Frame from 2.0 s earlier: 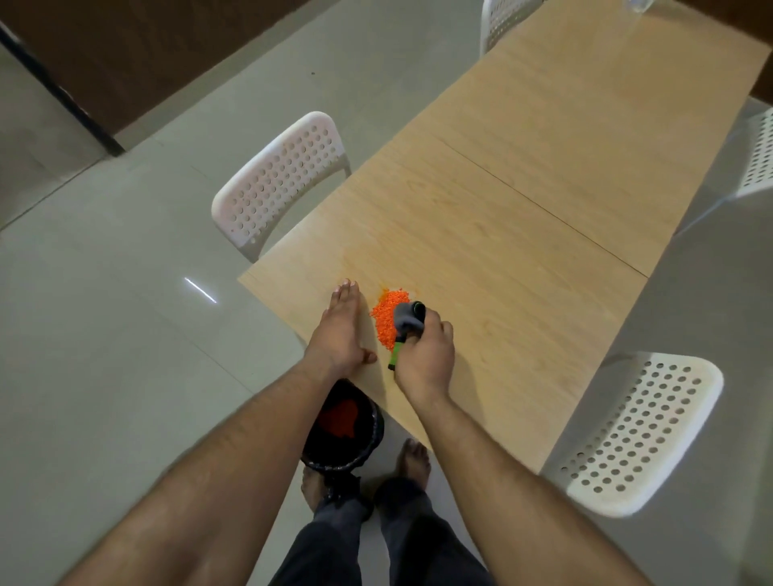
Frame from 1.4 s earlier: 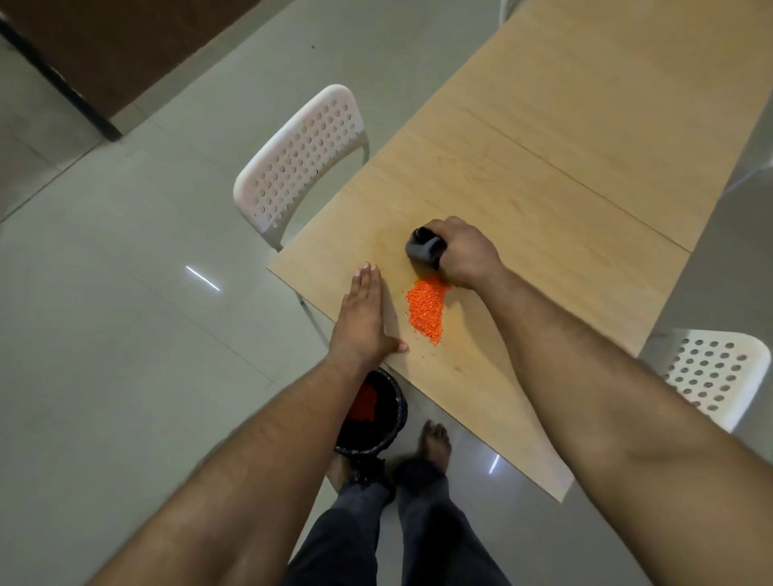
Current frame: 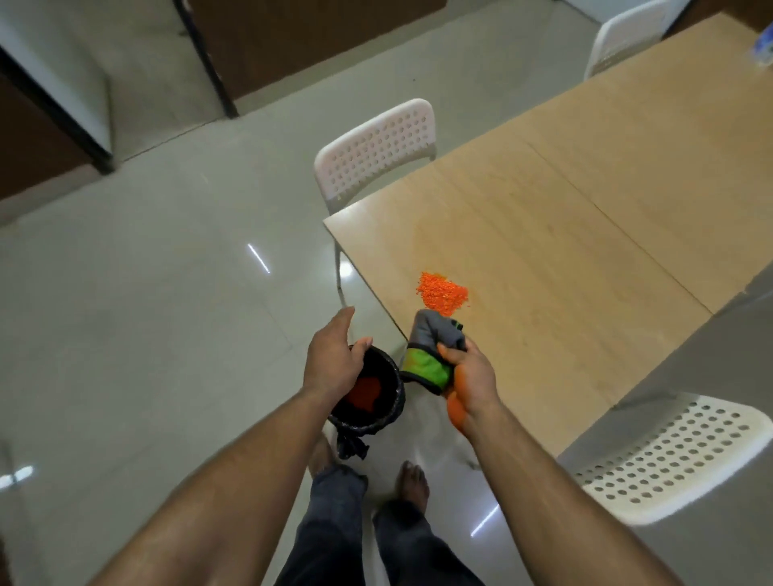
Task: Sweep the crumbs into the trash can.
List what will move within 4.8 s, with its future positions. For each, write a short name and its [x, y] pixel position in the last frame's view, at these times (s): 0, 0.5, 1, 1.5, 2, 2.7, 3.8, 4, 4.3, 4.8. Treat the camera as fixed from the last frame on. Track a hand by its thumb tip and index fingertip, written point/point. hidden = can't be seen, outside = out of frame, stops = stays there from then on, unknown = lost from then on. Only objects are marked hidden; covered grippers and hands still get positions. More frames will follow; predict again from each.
grey and green cloth: [431, 350] [369, 387] [371, 395] [365, 392] [383, 369] [487, 305] [426, 313] [470, 271] [438, 288] [429, 289]
black-lined trash can: [367, 391] [367, 391] [358, 388] [346, 401] [351, 373] [373, 359] [366, 349] [364, 343] [366, 340] [358, 339]
pile of orange crumbs: [442, 294] [442, 294] [442, 294] [442, 294] [442, 294] [442, 294] [426, 290] [423, 293] [413, 298] [398, 295]
left hand: [369, 338]/[349, 307] [336, 405]/[323, 390] [333, 408]/[324, 409] [320, 428]/[313, 421] [320, 413]/[313, 402] [345, 398]/[341, 387] [346, 385]/[343, 373] [347, 378]/[342, 367] [350, 374]/[347, 362] [340, 372]/[336, 361]
right hand: [438, 352]/[442, 328] [361, 386]/[370, 376] [367, 392]/[372, 383] [357, 385]/[361, 380] [376, 363]/[384, 352] [486, 305]/[487, 285] [436, 318]/[417, 301] [482, 282]/[465, 266] [455, 299]/[439, 278] [442, 298]/[423, 280]

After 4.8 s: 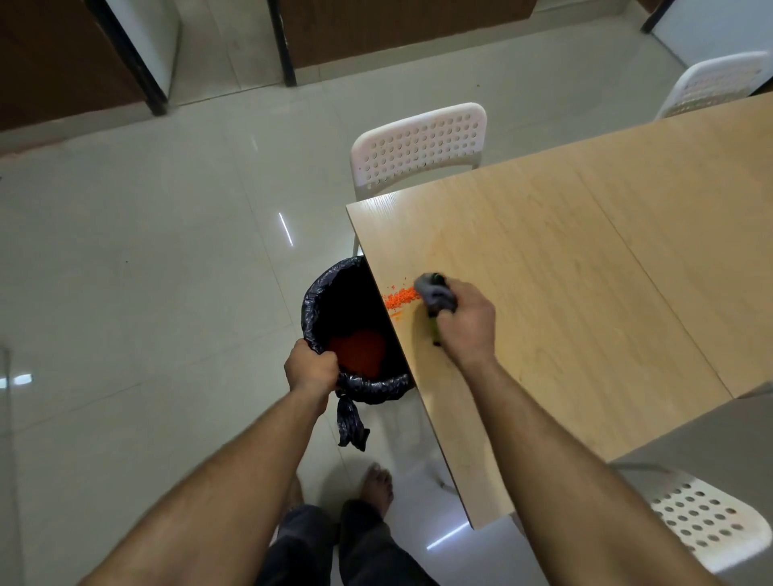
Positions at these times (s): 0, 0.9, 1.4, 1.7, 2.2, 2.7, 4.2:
grey and green cloth: [435, 300] [367, 332] [407, 317] [372, 370] [400, 319] [358, 381] [365, 386]
black-lined trash can: [353, 332] [352, 330] [361, 341] [357, 344] [353, 347] [361, 357] [354, 373]
left hand: [326, 361]/[325, 349] [324, 362]/[324, 349] [330, 376]/[330, 362] [333, 383]/[332, 369] [323, 386]/[324, 371] [314, 399]/[314, 386] [350, 372]/[352, 375]
right hand: [446, 312]/[431, 289] [395, 348]/[362, 319] [428, 336]/[405, 300] [393, 385]/[368, 349] [365, 335]/[369, 328] [371, 399]/[362, 366] [361, 385]/[367, 378]

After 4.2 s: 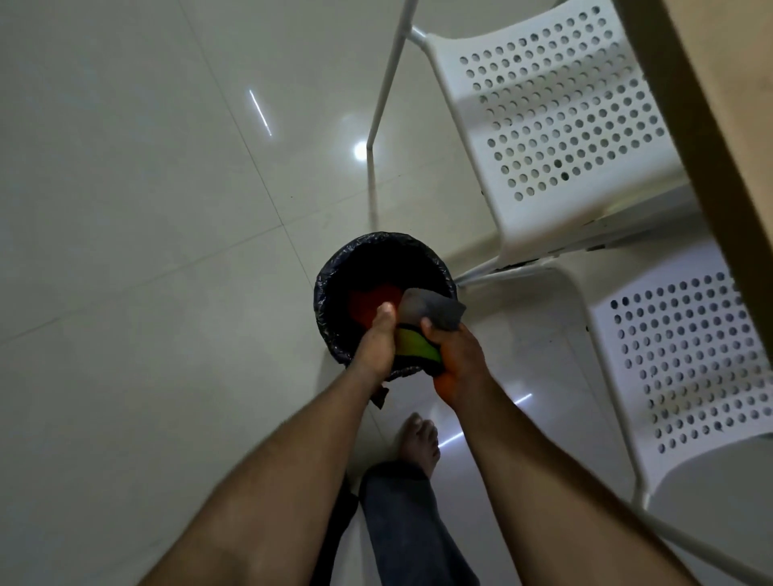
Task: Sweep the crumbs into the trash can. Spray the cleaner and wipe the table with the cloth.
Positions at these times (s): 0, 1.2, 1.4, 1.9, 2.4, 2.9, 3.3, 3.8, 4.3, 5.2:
grey and green cloth: [423, 326] [413, 327] [416, 334] outside hidden hidden hidden hidden outside outside
left hand: [398, 304]/[393, 305] [374, 279]/[412, 298] [394, 228]/[424, 274] unknown
right hand: [417, 326]/[423, 311] [426, 320]/[431, 300] [443, 330]/[442, 295] unknown

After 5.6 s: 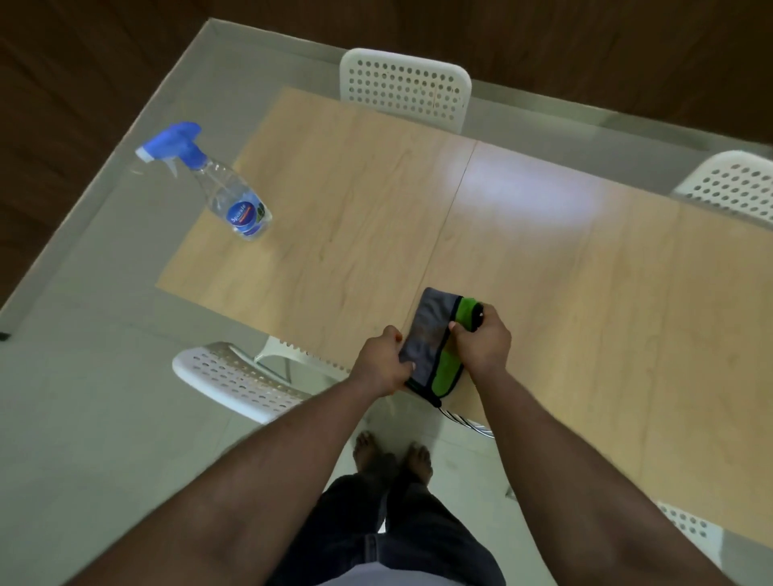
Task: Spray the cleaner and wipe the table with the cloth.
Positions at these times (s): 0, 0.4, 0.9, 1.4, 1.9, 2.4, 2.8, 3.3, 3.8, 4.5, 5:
grey and green cloth: [437, 344] [464, 339] stops
clear spray bottle with blue nozzle: [219, 186] [219, 186] [219, 186] [226, 189] [249, 141] [291, 168] [297, 167] [293, 155] [338, 171] [421, 202] [414, 256]
left hand: [413, 364]/[399, 343] [343, 320]/[331, 302] [219, 263]/[215, 243] [216, 233]/[218, 206] [247, 194]/[262, 164] [269, 177]/[280, 116] [269, 175]/[281, 109] [269, 176]/[284, 119] [313, 155]/[318, 115] [357, 198]/[372, 140] [359, 204]/[376, 174]
right hand: [455, 325]/[472, 309] [383, 296]/[400, 272] [224, 225]/[255, 200] [199, 178]/[212, 149] [216, 97]/[225, 70] [271, 103]/[273, 110] [278, 99]/[281, 109] [271, 90]/[275, 93] [330, 100]/[332, 105] [426, 130]/[428, 140] [419, 186]/[423, 194]

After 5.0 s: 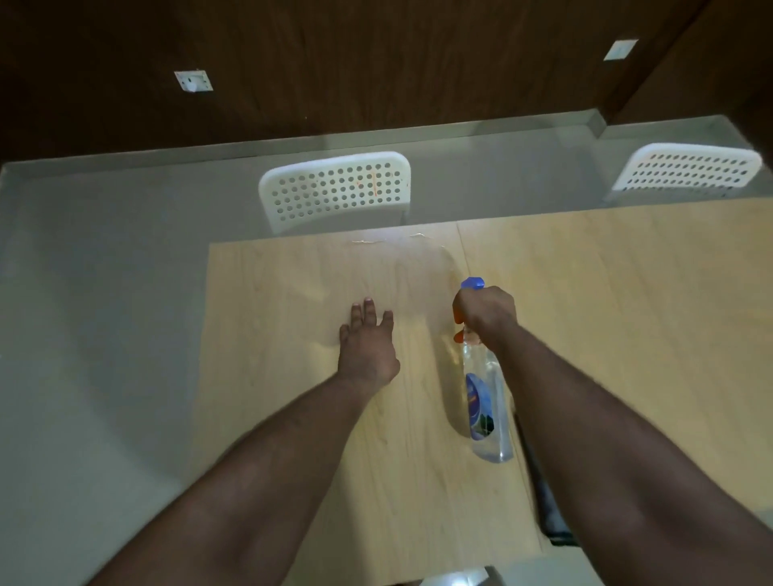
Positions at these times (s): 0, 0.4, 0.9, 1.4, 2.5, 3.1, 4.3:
clear spray bottle with blue nozzle: [482, 381] [516, 484] outside outside [287, 482] [314, 366] [362, 476]
left hand: [388, 351]/[384, 307] [440, 445]/[410, 369] [455, 530]/[428, 439] [406, 554]/[370, 476] [253, 467]/[204, 407] [287, 373]/[254, 314] [323, 460]/[278, 385]
right hand: [462, 312]/[464, 315] [491, 406]/[493, 406] [525, 524]/[526, 537] outside [214, 429]/[229, 429] [268, 299]/[278, 308] [310, 400]/[319, 407]

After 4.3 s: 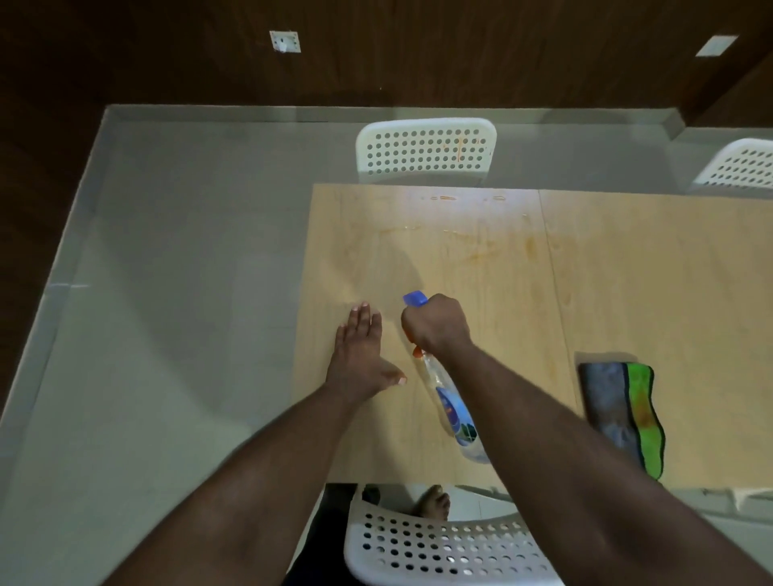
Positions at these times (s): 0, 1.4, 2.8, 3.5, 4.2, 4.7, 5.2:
grey and green cloth: [624, 413] [624, 413] [612, 421] [591, 420] [553, 359] [558, 408] [558, 438]
clear spray bottle with blue nozzle: [447, 387] [491, 517] outside outside stops
left hand: [406, 375]/[372, 308] [411, 451]/[373, 382] [658, 420]/[655, 366] [636, 430]/[628, 379] [592, 357]/[582, 318] [601, 404]/[589, 363] [604, 440]/[590, 396]
right hand: [411, 315]/[416, 324] [457, 429]/[454, 431] outside [685, 417]/[692, 405] [607, 377]/[606, 347] [618, 380]/[611, 347] [616, 379]/[614, 347]

